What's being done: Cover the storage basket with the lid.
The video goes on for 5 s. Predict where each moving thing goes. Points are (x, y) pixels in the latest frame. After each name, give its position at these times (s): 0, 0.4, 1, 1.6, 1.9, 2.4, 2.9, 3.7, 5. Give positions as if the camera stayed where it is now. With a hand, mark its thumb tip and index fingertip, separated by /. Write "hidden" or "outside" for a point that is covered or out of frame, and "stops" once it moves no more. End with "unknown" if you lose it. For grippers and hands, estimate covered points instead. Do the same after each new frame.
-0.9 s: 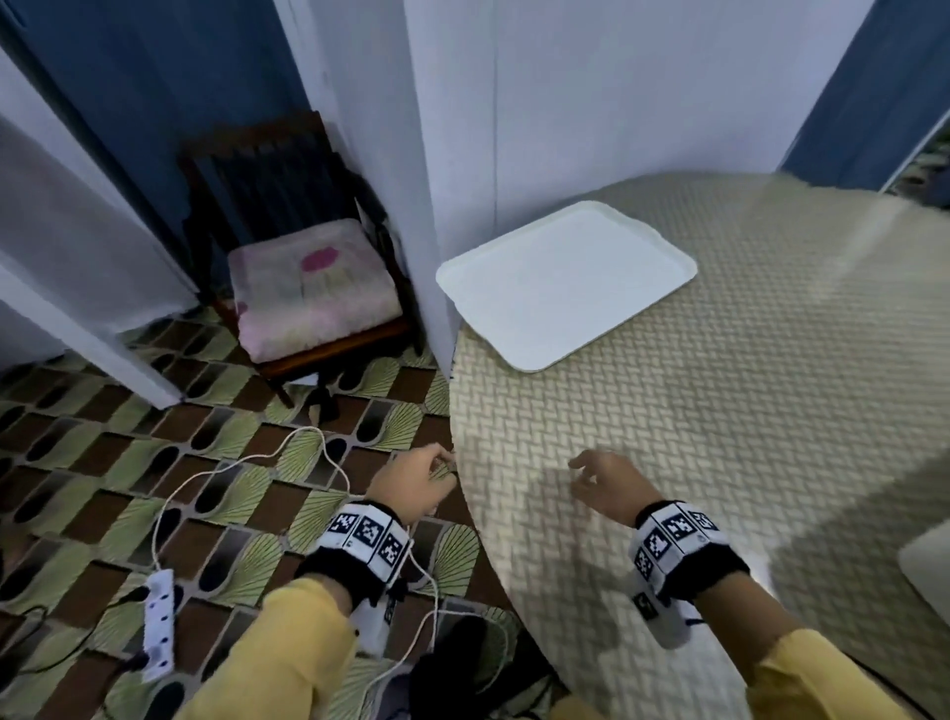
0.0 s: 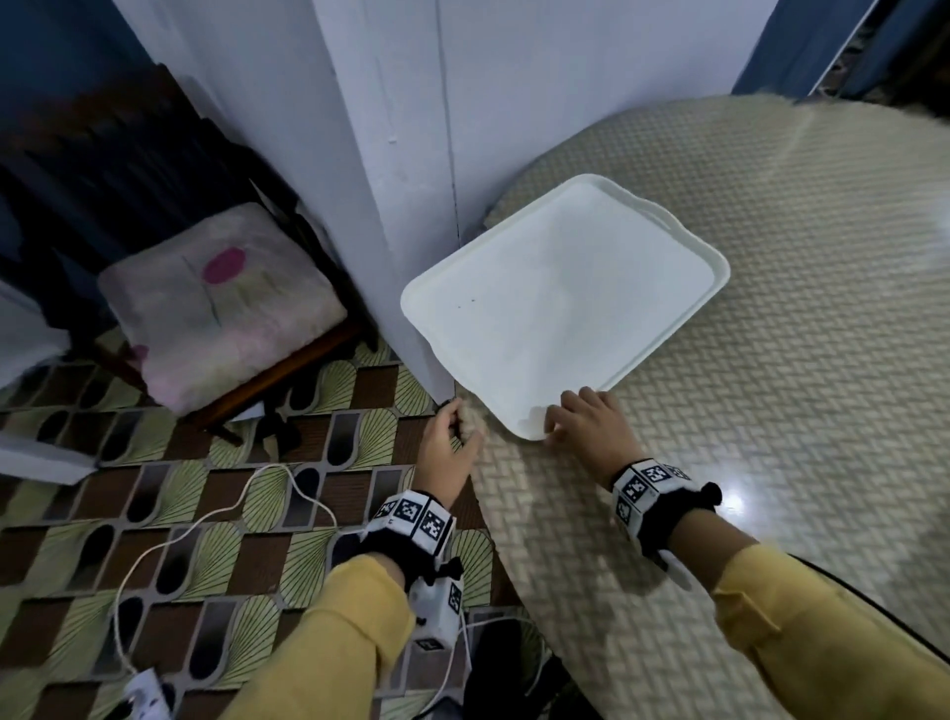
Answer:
white plastic tray-like lid: (564, 301) (603, 366) (604, 371) outside outside hidden outside outside outside
left hand: (483, 429)/(464, 400) (446, 424)/(441, 402) (428, 359)/(415, 356) (631, 307)/(620, 307) outside outside outside outside outside
right hand: (554, 449)/(562, 441) (501, 460)/(515, 459) (799, 439)/(813, 435) outside unknown

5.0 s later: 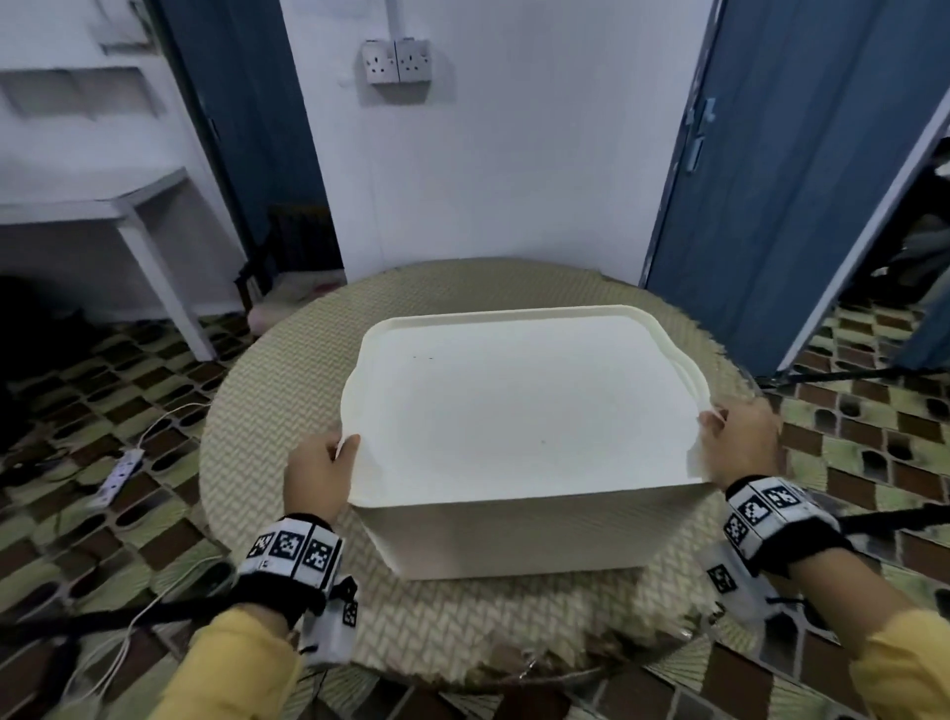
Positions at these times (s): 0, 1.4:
white plastic tray-like lid: (522, 404) (522, 323)
white perforated storage basket: (522, 531) (511, 444)
left hand: (352, 434)/(349, 444) (450, 396)/(451, 382)
right hand: (712, 419)/(716, 412) (590, 383)/(602, 368)

